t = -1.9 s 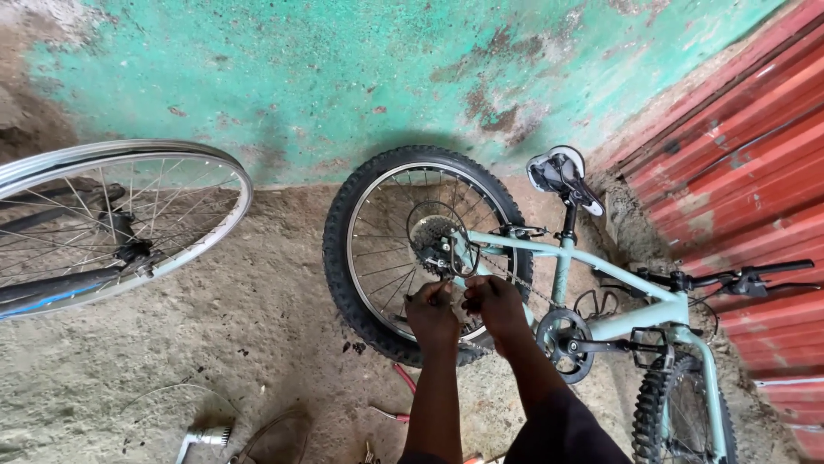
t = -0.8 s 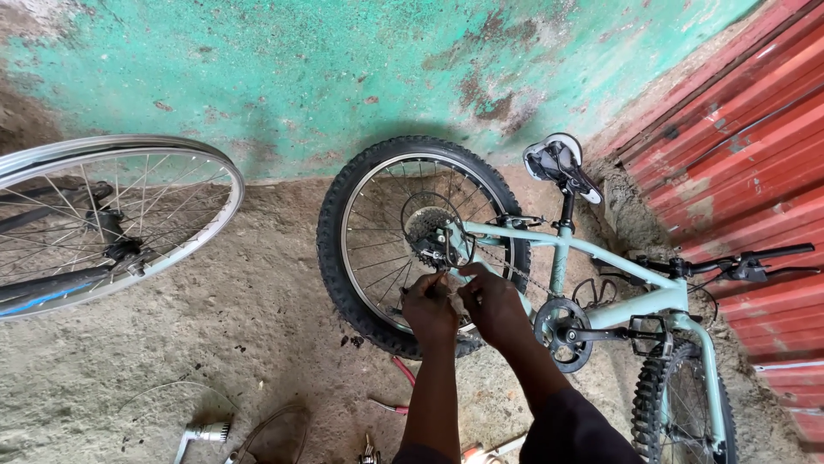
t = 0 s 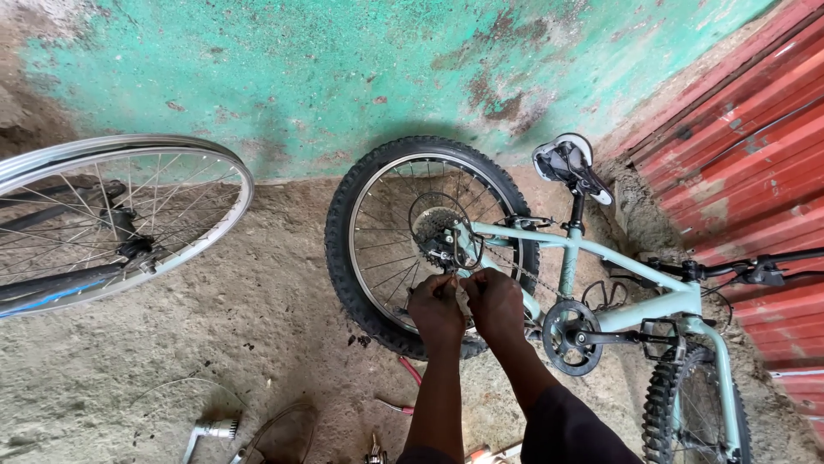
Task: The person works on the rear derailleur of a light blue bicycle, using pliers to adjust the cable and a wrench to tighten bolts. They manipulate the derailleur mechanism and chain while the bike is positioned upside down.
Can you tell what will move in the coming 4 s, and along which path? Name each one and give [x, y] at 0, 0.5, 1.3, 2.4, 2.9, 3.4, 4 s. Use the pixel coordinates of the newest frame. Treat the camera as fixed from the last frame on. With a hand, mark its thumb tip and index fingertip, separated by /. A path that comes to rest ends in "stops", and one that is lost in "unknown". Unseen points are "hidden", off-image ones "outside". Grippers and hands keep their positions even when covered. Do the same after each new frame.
thin steel derailleur cable: [460, 276] [458, 282] [468, 288] [470, 301] [469, 304] [471, 310] [475, 283]
left hand: [451, 282]/[453, 277] [451, 281]/[454, 279] [463, 284]/[462, 287] [459, 277]/[461, 273] [461, 267]/[472, 294] [457, 272]/[469, 278] [447, 272]/[448, 275]
right hand: [465, 283]/[471, 289] [459, 297]/[465, 291] [476, 297]/[479, 298] [479, 307]/[484, 312] [478, 319]/[481, 325] [480, 327]/[482, 332] [496, 286]/[493, 291]

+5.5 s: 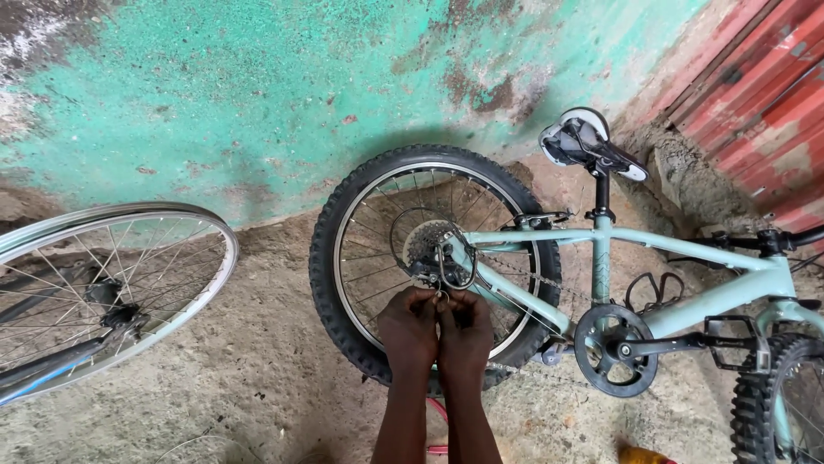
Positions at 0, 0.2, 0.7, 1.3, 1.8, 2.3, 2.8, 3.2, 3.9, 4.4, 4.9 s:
right hand: [442, 308]/[450, 297] [442, 307]/[442, 302] [482, 303]/[488, 300] [441, 310]/[435, 311] [448, 292]/[443, 296] [439, 307]/[443, 298] [427, 302]/[431, 286] [426, 301]/[430, 280] [456, 295]/[457, 308] [446, 304]/[447, 310] [446, 307]/[442, 307]

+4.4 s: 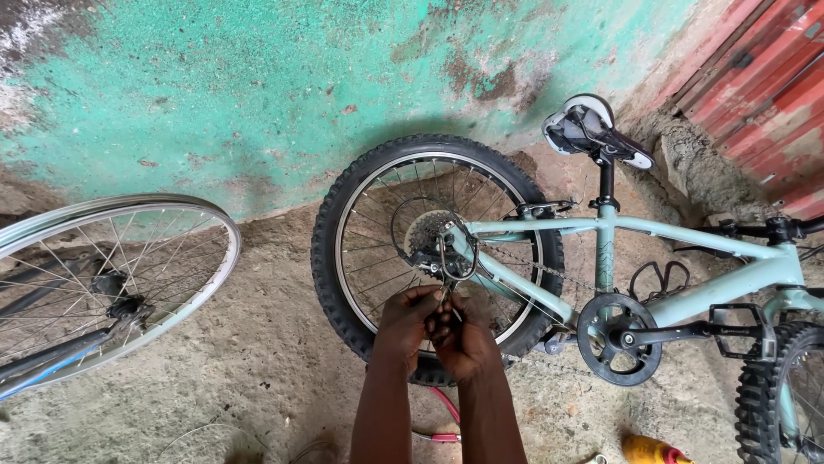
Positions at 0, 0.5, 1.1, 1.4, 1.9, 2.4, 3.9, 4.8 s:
right hand: [453, 296]/[454, 302] [453, 299]/[449, 299] [459, 296]/[455, 294] [457, 290]/[453, 291] [449, 291]/[449, 291] [448, 288]/[444, 287] [455, 287]/[449, 287] [473, 285]/[464, 287]

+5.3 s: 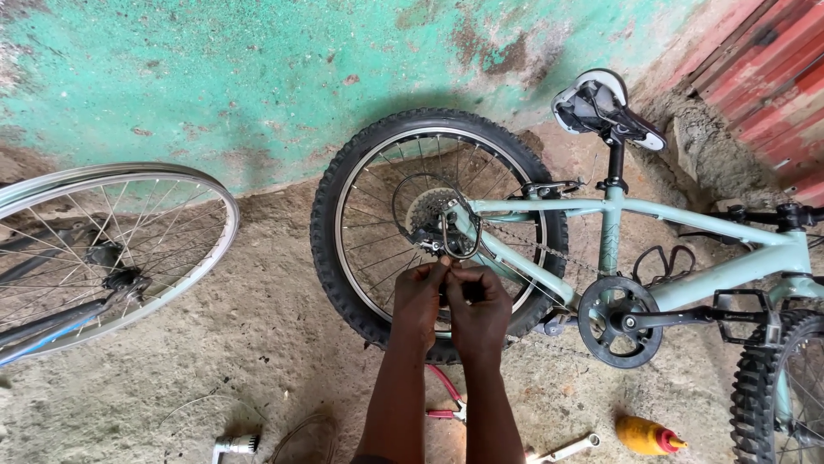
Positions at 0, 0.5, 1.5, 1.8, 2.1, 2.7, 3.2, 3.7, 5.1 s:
left hand: [444, 261]/[450, 269] [450, 260]/[447, 258] [447, 266]/[445, 263] [452, 269]/[449, 265] [455, 271]/[452, 266] [450, 270]/[448, 269] [447, 270]/[451, 271] [451, 274]/[451, 271] [427, 262]/[438, 261]
right hand: [452, 275]/[456, 275] [464, 281]/[464, 281] [464, 281]/[462, 283] [462, 272]/[460, 280] [462, 259]/[458, 273] [464, 260]/[460, 272] [459, 274]/[455, 272] [470, 274]/[466, 279] [503, 254]/[492, 248]

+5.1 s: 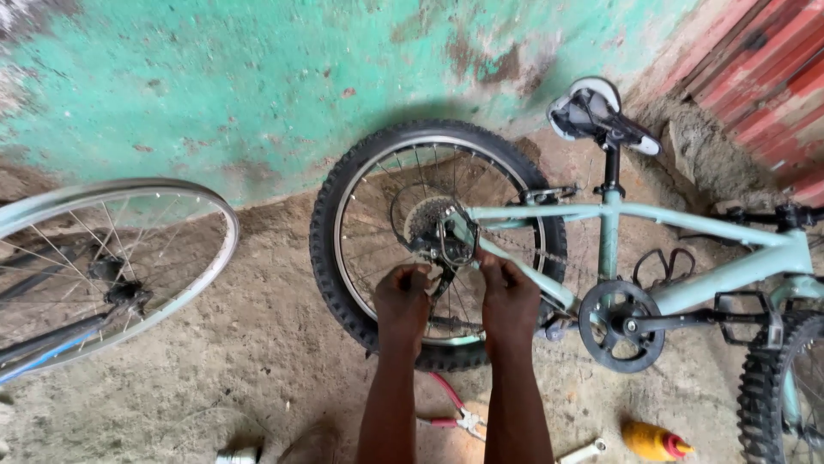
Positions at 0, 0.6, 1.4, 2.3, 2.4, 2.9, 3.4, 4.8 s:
folding hex key multi-tool: hidden outside [492, 395] [604, 380] [584, 375] [537, 404] [544, 392] [492, 383]
left hand: [419, 270]/[430, 269] outside [472, 345]/[471, 337] [540, 245]/[527, 204] [528, 244]/[517, 195] [485, 283]/[491, 259] [499, 276]/[497, 260] [460, 291]/[460, 285]
right hand: [491, 259]/[481, 253] outside [496, 400]/[498, 369] [569, 309]/[554, 245] [552, 311]/[539, 247] [550, 300]/[502, 288] [523, 304]/[509, 304] [468, 336]/[469, 332]

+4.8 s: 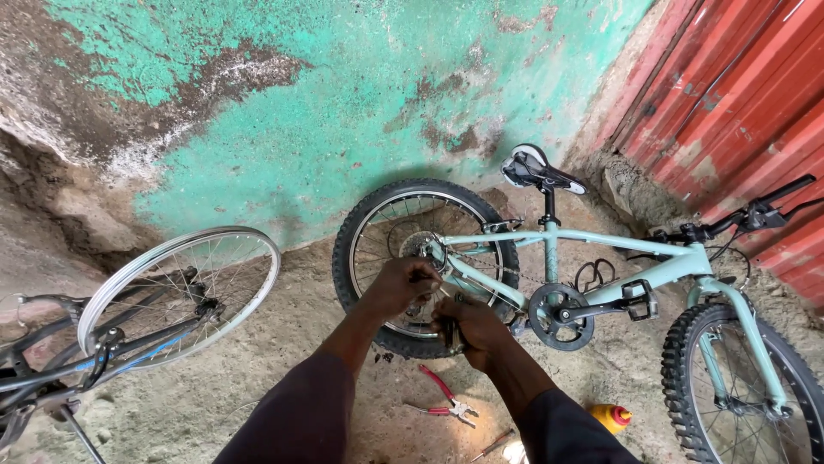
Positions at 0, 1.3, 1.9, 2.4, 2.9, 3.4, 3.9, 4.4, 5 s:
light blue bicycle: [551, 255] [542, 281] [473, 276] [463, 289] [459, 289] [427, 304] [416, 306] [421, 300] [433, 301]
folding hex key multi-tool: [449, 327] [497, 296] [458, 320] [441, 339] [439, 343] [432, 341] [424, 336] [414, 328] [420, 334]
left hand: [435, 285]/[435, 281] [421, 327]/[426, 328] [417, 346]/[420, 344] [414, 351]/[390, 348] [412, 342]/[383, 358] [399, 346]/[375, 362] stops
right hand: [438, 306]/[439, 307] [500, 254]/[499, 268] [441, 327]/[451, 315] [429, 345]/[440, 332] [424, 339]/[439, 336] [427, 353]/[427, 332] [428, 344]/[418, 332] [414, 332]/[416, 331] [414, 334]/[439, 328]

